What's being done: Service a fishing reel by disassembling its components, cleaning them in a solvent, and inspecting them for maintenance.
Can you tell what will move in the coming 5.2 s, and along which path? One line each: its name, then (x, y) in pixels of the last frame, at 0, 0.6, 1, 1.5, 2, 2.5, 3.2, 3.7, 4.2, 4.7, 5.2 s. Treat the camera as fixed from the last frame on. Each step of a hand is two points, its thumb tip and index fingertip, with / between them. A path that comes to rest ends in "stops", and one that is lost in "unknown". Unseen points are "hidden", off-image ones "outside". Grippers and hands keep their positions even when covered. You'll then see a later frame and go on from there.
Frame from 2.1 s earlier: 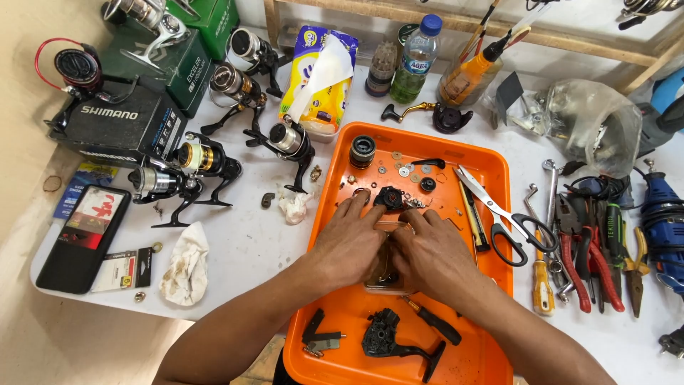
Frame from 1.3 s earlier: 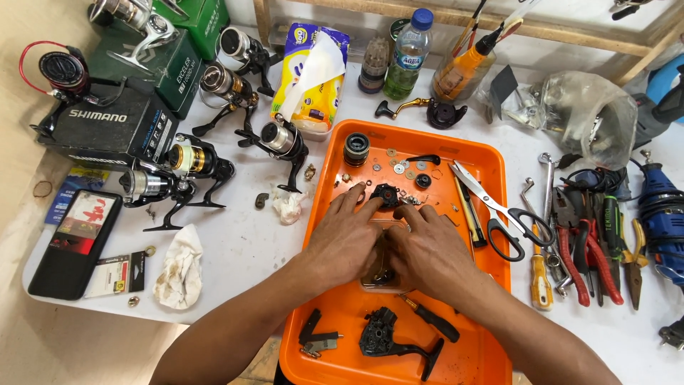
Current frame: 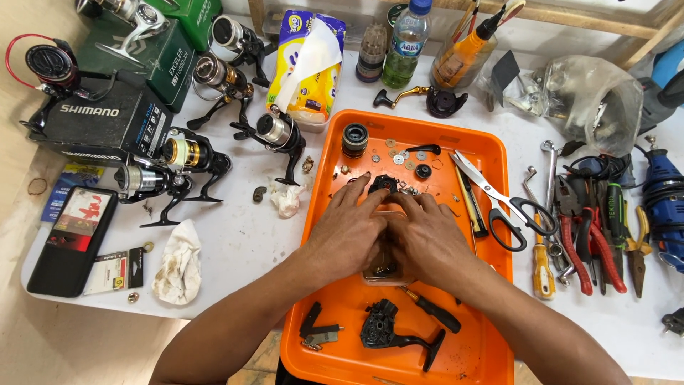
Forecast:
gold bail wire with black arm: hidden hidden (383, 248) (385, 243) (387, 243) (388, 239) (383, 229) (384, 229) (390, 232) stops
left hand: (377, 243)/(381, 229) (373, 246)/(377, 233) (378, 240)/(383, 222) (384, 234)/(383, 223) (383, 237)/(385, 224) (389, 241)/(390, 238) (379, 227)/(377, 219) (381, 229)/(385, 214) (393, 211)/(399, 200) (388, 191)/(385, 189) (379, 208)/(389, 203)
right hand: (398, 249)/(393, 236) (399, 245)/(399, 240) (395, 245)/(395, 230) (399, 236)/(400, 230) (400, 237)/(400, 230) (409, 237)/(410, 232) (403, 240)/(408, 241) (418, 224)/(420, 227) (434, 224)/(433, 216) (417, 234)/(415, 232) (420, 240)/(421, 234)

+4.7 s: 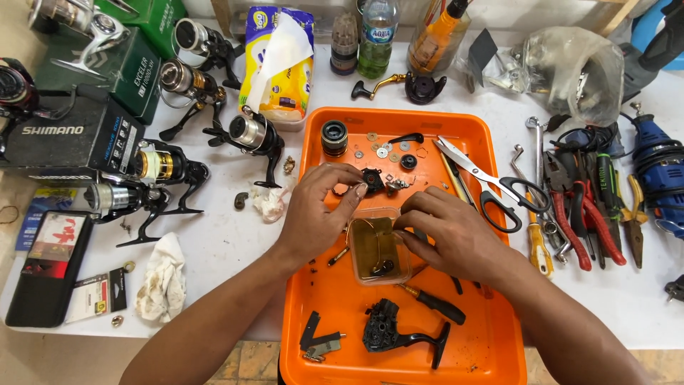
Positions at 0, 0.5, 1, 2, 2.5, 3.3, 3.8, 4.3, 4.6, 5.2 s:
gold bail wire with black arm: (372, 228) (374, 232) (375, 231) (377, 227) (367, 233) (375, 206) (378, 196) (365, 225) (358, 229) (353, 232)
left hand: (366, 188)/(363, 186) (361, 205)/(370, 200) (363, 225)/(365, 207) (366, 227)/(382, 213) (363, 241)/(381, 229) (365, 219)/(379, 208) (363, 228)/(383, 206) (377, 286)/(396, 222) (391, 240)/(393, 226) (397, 227)/(401, 226)
right hand: (400, 229)/(397, 226) (403, 234)/(404, 228) (399, 237)/(400, 233) (400, 236)/(401, 232) (431, 194)/(434, 189) (391, 244)/(391, 232) (405, 220)/(403, 218) (420, 230)/(433, 252) (407, 235)/(423, 254) (407, 236)/(420, 240)

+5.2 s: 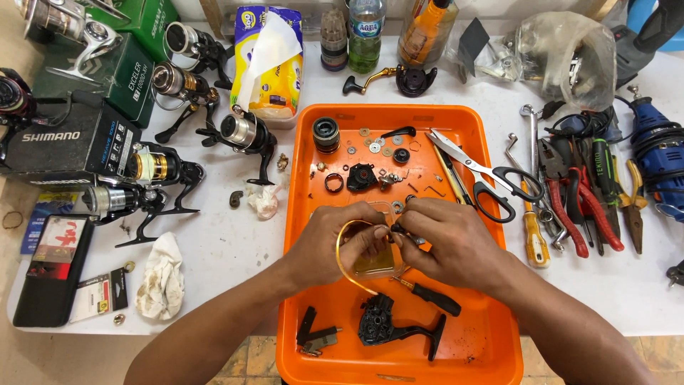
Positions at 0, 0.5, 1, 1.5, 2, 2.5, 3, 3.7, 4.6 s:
gold bail wire with black arm: (342, 233) (368, 235) (369, 238) (365, 236) (365, 242) (362, 231) (367, 228) (369, 229) (360, 231)
left hand: (385, 226)/(389, 225) (369, 243)/(374, 254) (373, 247)/(374, 258) (375, 257)/(371, 266) (372, 288)/(371, 283) (369, 253)/(371, 257) (354, 210)/(361, 230) (362, 226)/(365, 237) (356, 208)/(362, 228)
right hand: (395, 235)/(409, 239) (404, 226)/(417, 249) (397, 234)/(406, 247) (391, 238)/(401, 246) (392, 230)/(374, 247) (394, 229)/(399, 240) (387, 236)/(391, 234) (394, 229)/(396, 231) (390, 231)/(388, 231)

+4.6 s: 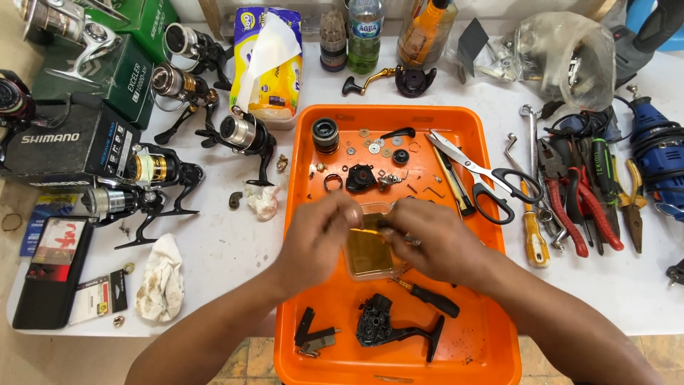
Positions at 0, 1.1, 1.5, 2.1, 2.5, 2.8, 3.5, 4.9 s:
left hand: (354, 207)/(360, 227) (346, 198)/(354, 220) (347, 190)/(355, 215) (350, 259)/(368, 262) (350, 231)/(358, 241) (342, 190)/(345, 213) (381, 291)/(374, 292) (377, 282)/(375, 295)
right hand: (387, 229)/(385, 230) (386, 228)/(389, 232) (378, 234)/(379, 233) (393, 221)/(393, 236) (390, 219)/(390, 235) (378, 237)/(376, 239) (385, 223)/(387, 244) (387, 226)/(389, 244)

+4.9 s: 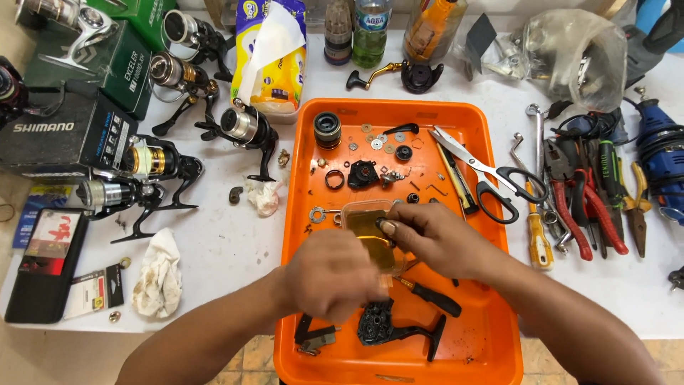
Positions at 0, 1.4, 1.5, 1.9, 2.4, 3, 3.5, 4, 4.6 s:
gold bail wire with black arm: (361, 237) (349, 233) (346, 243) (347, 241) (345, 247) (345, 228) (344, 244) (339, 248) (344, 253)
left hand: (380, 282)/(378, 295) (346, 199)/(341, 236) (353, 185)/(346, 206) (348, 185)/(340, 205) (346, 183)/(337, 204) (355, 243)/(337, 264) (350, 267)/(340, 276) (342, 223)/(330, 248) (344, 186)/(326, 212)
right hand: (390, 224)/(392, 243) (377, 237)/(391, 245) (377, 253)/(380, 258) (376, 249)/(379, 253) (368, 255)/(377, 259) (374, 213)/(383, 238) (378, 236)/(388, 245) (375, 253)/(380, 245) (374, 269)/(353, 262)

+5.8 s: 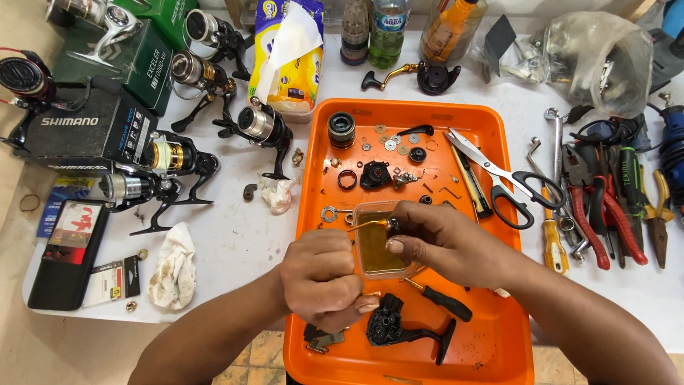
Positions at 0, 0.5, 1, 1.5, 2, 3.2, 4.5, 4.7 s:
gold bail wire with black arm: (355, 228) (361, 248) (360, 240) (371, 238) (358, 195) (370, 198) (370, 182) (356, 192)
left hand: (371, 296)/(343, 293) (356, 177)/(350, 203) (413, 323)/(378, 307) (362, 193)/(357, 167) (365, 203)/(371, 181) (375, 238)/(388, 213) (356, 205)/(362, 181) (353, 203)/(346, 226)
right hand: (390, 245)/(379, 239) (392, 240)/(392, 243) (387, 229)/(393, 260) (404, 235)/(399, 226) (411, 202)/(411, 195) (427, 184)/(423, 213) (414, 204)/(416, 206) (405, 231)/(392, 238)

